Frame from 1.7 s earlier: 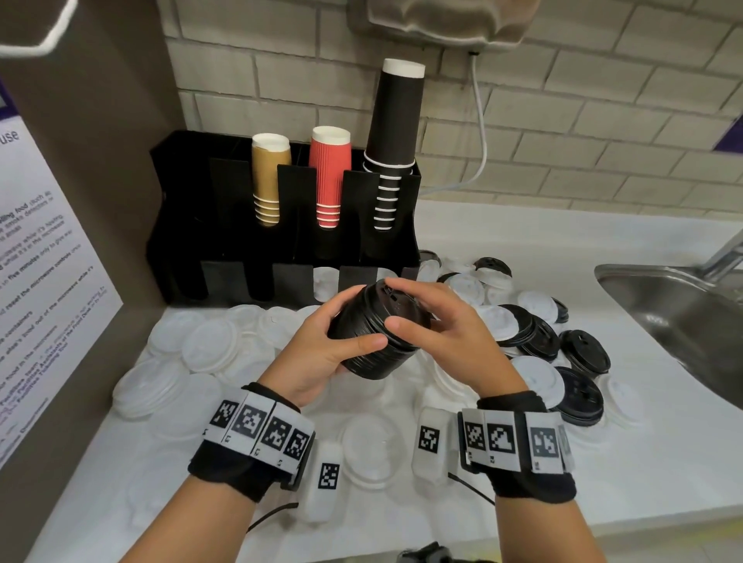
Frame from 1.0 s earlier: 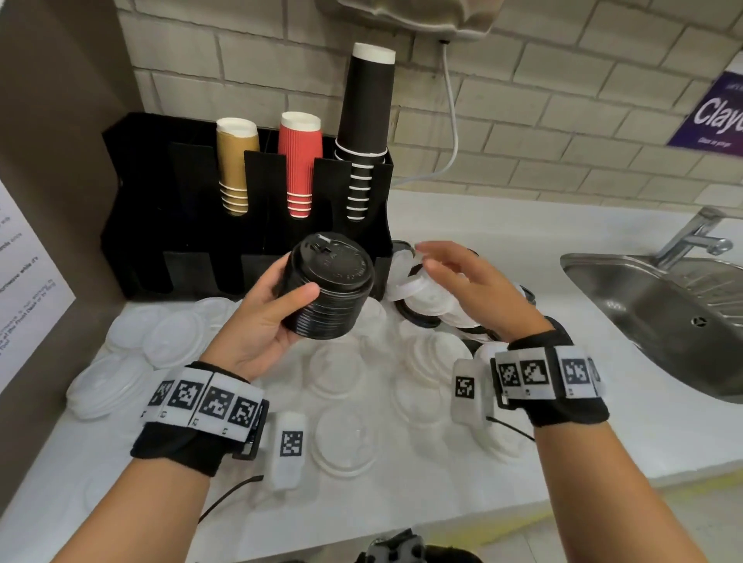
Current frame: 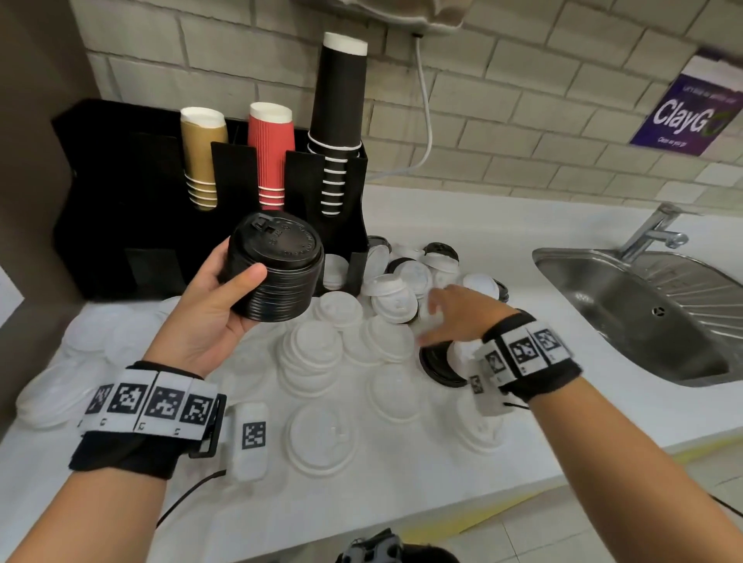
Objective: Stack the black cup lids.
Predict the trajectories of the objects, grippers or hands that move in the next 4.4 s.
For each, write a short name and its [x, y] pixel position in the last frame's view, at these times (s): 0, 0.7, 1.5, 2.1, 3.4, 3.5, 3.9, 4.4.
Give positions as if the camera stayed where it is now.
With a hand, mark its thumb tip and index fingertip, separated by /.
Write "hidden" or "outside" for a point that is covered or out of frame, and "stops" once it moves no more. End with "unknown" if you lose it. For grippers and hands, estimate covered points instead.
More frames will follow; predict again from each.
stack of black cup lids: [275, 267] [311, 277] [324, 289] [337, 296] [338, 290] [328, 287] [331, 290] [322, 294]
black cup lid: [441, 363] [444, 361] [411, 287] [354, 270] hidden hidden hidden hidden
black cup lid: [505, 366] [505, 366] [505, 366] [505, 366] [505, 366] [505, 366] [510, 370] [334, 252]
left hand: [256, 269]/[256, 229] [297, 279]/[296, 240] [312, 292]/[313, 251] [333, 306]/[328, 252] [320, 297]/[328, 252] [311, 293]/[322, 248] [322, 316]/[328, 257] [319, 312]/[317, 256]
right hand: [415, 342]/[430, 311] [442, 375]/[464, 356] [411, 284]/[408, 260] [351, 284]/[344, 241] [442, 287]/[446, 284] [483, 348]/[497, 320] [503, 381]/[498, 337] [360, 266]/[349, 213]

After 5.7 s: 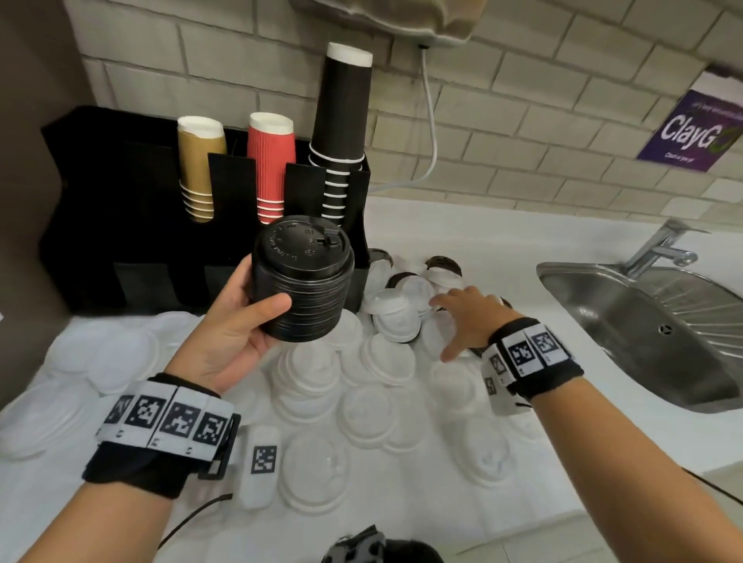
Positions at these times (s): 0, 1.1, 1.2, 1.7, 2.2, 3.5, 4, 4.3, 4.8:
stack of black cup lids: [302, 279] [320, 284] [319, 286] [313, 294] [313, 288] [288, 282] [287, 284] [286, 284] [324, 291]
black cup lid: hidden [411, 240] [386, 236] [328, 259] hidden hidden hidden hidden hidden
black cup lid: hidden hidden hidden hidden hidden [389, 318] [386, 314] [408, 282] [365, 248]
left hand: [288, 305]/[292, 249] [317, 317]/[308, 257] [318, 317]/[309, 257] [312, 323]/[305, 257] [308, 321]/[299, 259] [289, 310]/[275, 256] [282, 309]/[274, 257] [288, 307]/[274, 257] [324, 314]/[314, 262]
right hand: [442, 360]/[432, 303] [407, 252]/[410, 210] [391, 246]/[385, 199] [323, 275]/[308, 229] [348, 234]/[331, 205] [403, 322]/[412, 295] [395, 297]/[390, 274] [429, 268]/[414, 242] [383, 254]/[360, 217]

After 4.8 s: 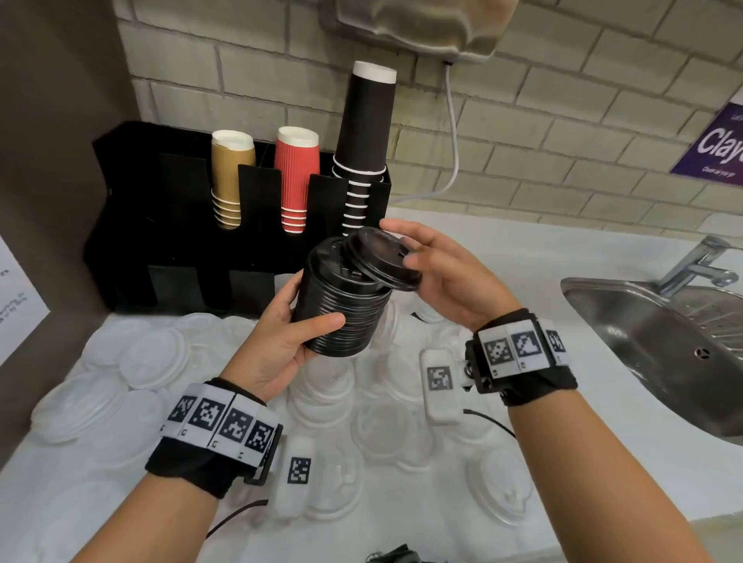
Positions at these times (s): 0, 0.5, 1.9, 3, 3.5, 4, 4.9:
stack of black cup lids: [341, 298] [351, 301] [362, 299] [369, 314] [366, 308] [370, 301] [385, 307]
black cup lid: [382, 258] [368, 265] hidden hidden hidden hidden hidden
black cup lid: hidden hidden [499, 349] [388, 281] hidden hidden hidden
black cup lid: hidden hidden hidden hidden hidden [546, 366] [425, 281]
left hand: [340, 321]/[332, 269] [338, 295]/[335, 261] [337, 297]/[339, 265] [352, 315]/[353, 275] [341, 310]/[343, 277] [343, 304]/[349, 267] [366, 312]/[362, 270]
right hand: [399, 264]/[378, 227] [370, 296]/[360, 252] [483, 344]/[494, 319] [383, 295]/[361, 246] [472, 252]/[463, 229] [528, 353]/[535, 343] [405, 291]/[391, 236]

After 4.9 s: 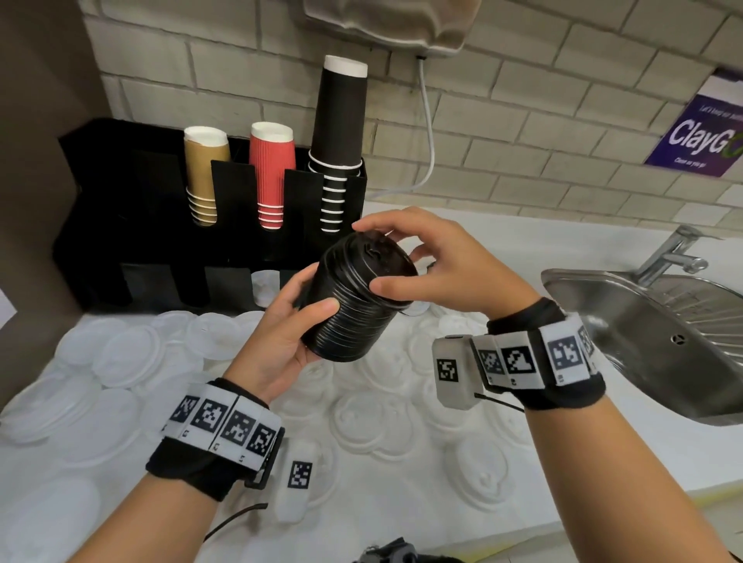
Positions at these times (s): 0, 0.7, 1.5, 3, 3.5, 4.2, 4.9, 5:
stack of black cup lids: [354, 297] [357, 294] [317, 268] [322, 277] [326, 280] [312, 229] [291, 216] [293, 217]
left hand: [335, 302]/[333, 262] [336, 296]/[338, 257] [290, 272]/[291, 240] [311, 281]/[304, 241] [316, 289]/[311, 246] [288, 231]/[282, 199] [266, 222]/[260, 190] [269, 224]/[263, 191]
right hand: [371, 280]/[357, 227] [363, 279]/[343, 227] [466, 314]/[474, 290] [364, 261]/[345, 207] [353, 262]/[320, 214] [407, 234]/[395, 229] [400, 274]/[408, 272] [391, 284]/[409, 273]

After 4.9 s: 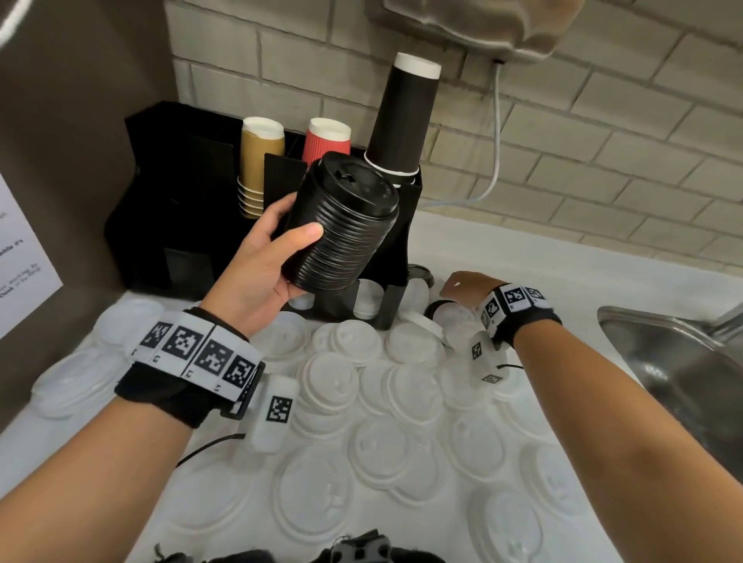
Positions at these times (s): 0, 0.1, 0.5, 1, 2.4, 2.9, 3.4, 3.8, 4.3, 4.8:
stack of black cup lids: [339, 223] [341, 224] [336, 223] [356, 259] [343, 208] [332, 204] [347, 221] [352, 239] [361, 268] [361, 269]
black cup lid: [438, 309] [434, 310] [432, 302] [451, 220] hidden hidden hidden hidden hidden hidden
black cup lid: [419, 275] [419, 275] [419, 275] [419, 275] [419, 275] [416, 270] [422, 267] [467, 252] [402, 238] [387, 228]
left hand: [313, 227]/[311, 191] [315, 229]/[313, 193] [309, 227]/[305, 190] [331, 261]/[330, 222] [320, 215]/[311, 183] [310, 209]/[304, 177] [321, 225]/[316, 192] [328, 241]/[324, 207] [339, 269]/[335, 235] [339, 271]/[333, 239]
right hand: [442, 292]/[450, 291] [432, 302]/[452, 292] [417, 307]/[439, 293] [454, 223]/[462, 196] [447, 210]/[441, 214] [418, 274]/[422, 271] [430, 264]/[430, 273] [486, 226]/[481, 231] [422, 189]/[402, 193] [365, 238]/[371, 202]

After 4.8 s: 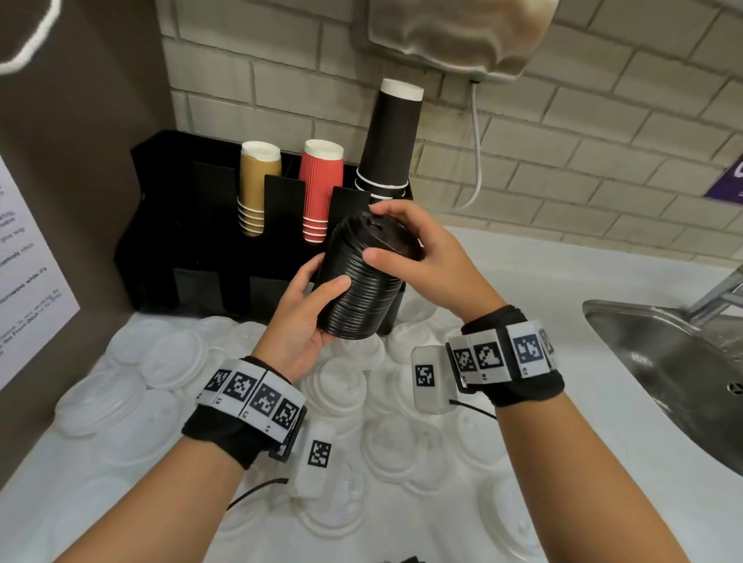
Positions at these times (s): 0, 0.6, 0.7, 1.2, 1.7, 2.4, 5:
stack of black cup lids: [365, 276] [363, 275] [364, 274] [359, 239] [350, 208] [354, 228] [133, 147]
black cup lid: [479, 294] [479, 294] [479, 294] [479, 294] [470, 296] [482, 259] hidden
left hand: [345, 279]/[335, 250] [347, 277]/[340, 247] [348, 274]/[340, 246] [336, 248]/[329, 219] [330, 219]/[321, 189] [334, 236]/[325, 208] [73, 163]/[119, 150]
right hand: [368, 248]/[371, 216] [372, 241]/[363, 209] [372, 242]/[364, 207] [491, 200]/[473, 207] [472, 303]/[470, 292] [482, 231]/[488, 248] [123, 511]/[85, 438]

